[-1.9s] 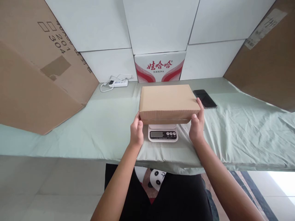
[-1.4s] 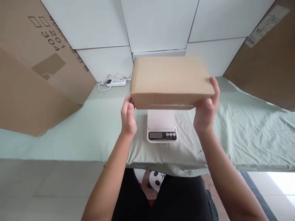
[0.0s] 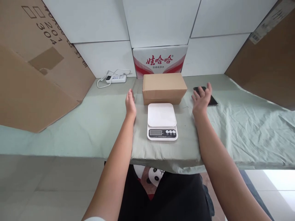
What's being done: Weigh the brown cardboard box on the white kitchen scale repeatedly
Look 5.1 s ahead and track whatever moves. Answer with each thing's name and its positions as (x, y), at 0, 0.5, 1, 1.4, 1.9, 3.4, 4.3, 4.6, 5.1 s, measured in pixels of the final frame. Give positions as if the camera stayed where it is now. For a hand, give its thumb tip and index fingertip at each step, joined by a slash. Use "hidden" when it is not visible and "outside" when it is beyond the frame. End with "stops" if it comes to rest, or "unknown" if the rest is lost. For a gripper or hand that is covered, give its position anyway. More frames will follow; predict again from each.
small brown cardboard box: (164, 88) (164, 87) (168, 99) (168, 101) (171, 93) (162, 88) (169, 101) stops
left hand: (127, 90)/(131, 88) (141, 90)/(147, 90) (134, 116)/(143, 106) (134, 116)/(141, 105) (132, 109)/(142, 99) (141, 91)/(145, 92) (138, 114)/(145, 105) (127, 112)/(131, 101) (138, 113)/(145, 107)

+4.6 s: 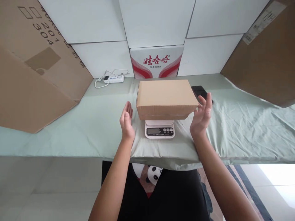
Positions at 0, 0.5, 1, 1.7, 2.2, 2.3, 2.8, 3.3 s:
small brown cardboard box: (166, 99) (167, 100) (167, 100) (167, 100) (161, 81) (160, 85) (161, 87) (161, 87)
left hand: (125, 111)/(129, 101) (136, 112)/(143, 106) (129, 111)/(131, 100) (138, 113)/(143, 104) (136, 84)/(141, 84) (138, 89)/(142, 90) (134, 90)/(136, 88) (134, 89)/(136, 87)
right hand: (206, 111)/(208, 93) (199, 110)/(194, 95) (201, 111)/(202, 93) (199, 111)/(196, 93) (184, 85)/(186, 69) (179, 90)/(181, 76) unknown

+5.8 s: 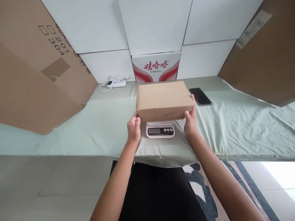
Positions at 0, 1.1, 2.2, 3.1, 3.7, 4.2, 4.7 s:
small brown cardboard box: (164, 101) (165, 90) (160, 91) (159, 88) (164, 102) (164, 103) (165, 99)
left hand: (138, 116)/(144, 112) (131, 105)/(139, 102) unknown
right hand: (185, 111)/(185, 96) (190, 100)/(193, 82) (177, 92)/(180, 83) unknown

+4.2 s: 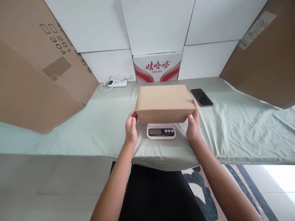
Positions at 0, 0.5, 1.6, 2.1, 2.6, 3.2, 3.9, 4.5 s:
small brown cardboard box: (165, 104) (166, 99) (160, 91) (160, 91) (160, 91) (169, 101) (166, 103) (165, 102)
left hand: (132, 116)/(138, 109) (132, 109)/(140, 104) (121, 93)/(123, 93) (129, 94)/(133, 92) (137, 94)/(144, 96) (139, 114)/(145, 106) (134, 115)/(138, 105) (137, 115)/(143, 109)

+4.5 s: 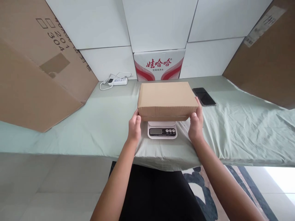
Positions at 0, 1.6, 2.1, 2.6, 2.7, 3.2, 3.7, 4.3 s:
small brown cardboard box: (167, 101) (161, 91) (162, 90) (163, 86) (164, 84) (167, 102) stops
left hand: (138, 115)/(144, 108) (138, 93)/(144, 93) (140, 93)/(144, 93) (142, 94)/(146, 91) (142, 96)/(146, 91) (141, 116)/(145, 107) (136, 116)/(139, 105) (138, 114)/(145, 105)
right hand: (191, 114)/(192, 98) (182, 91)/(185, 83) (180, 92)/(182, 84) (180, 92)/(180, 82) (183, 93)/(185, 80) (189, 114)/(191, 99) (194, 113)/(200, 97) (194, 113)/(197, 96)

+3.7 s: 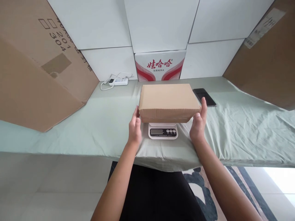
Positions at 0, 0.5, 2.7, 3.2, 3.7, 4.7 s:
small brown cardboard box: (169, 103) (169, 102) (163, 91) (166, 87) (169, 101) (170, 101)
left hand: (137, 117)/(140, 106) (139, 114)/(145, 105) (143, 94)/(147, 94) (143, 97)/(146, 94) (142, 114)/(146, 107) (139, 111)/(145, 105)
right hand: (195, 114)/(201, 97) (195, 113)/(198, 96) (179, 94)/(180, 86) (184, 97)/(189, 81) (189, 113)/(195, 96) (200, 114)/(199, 99)

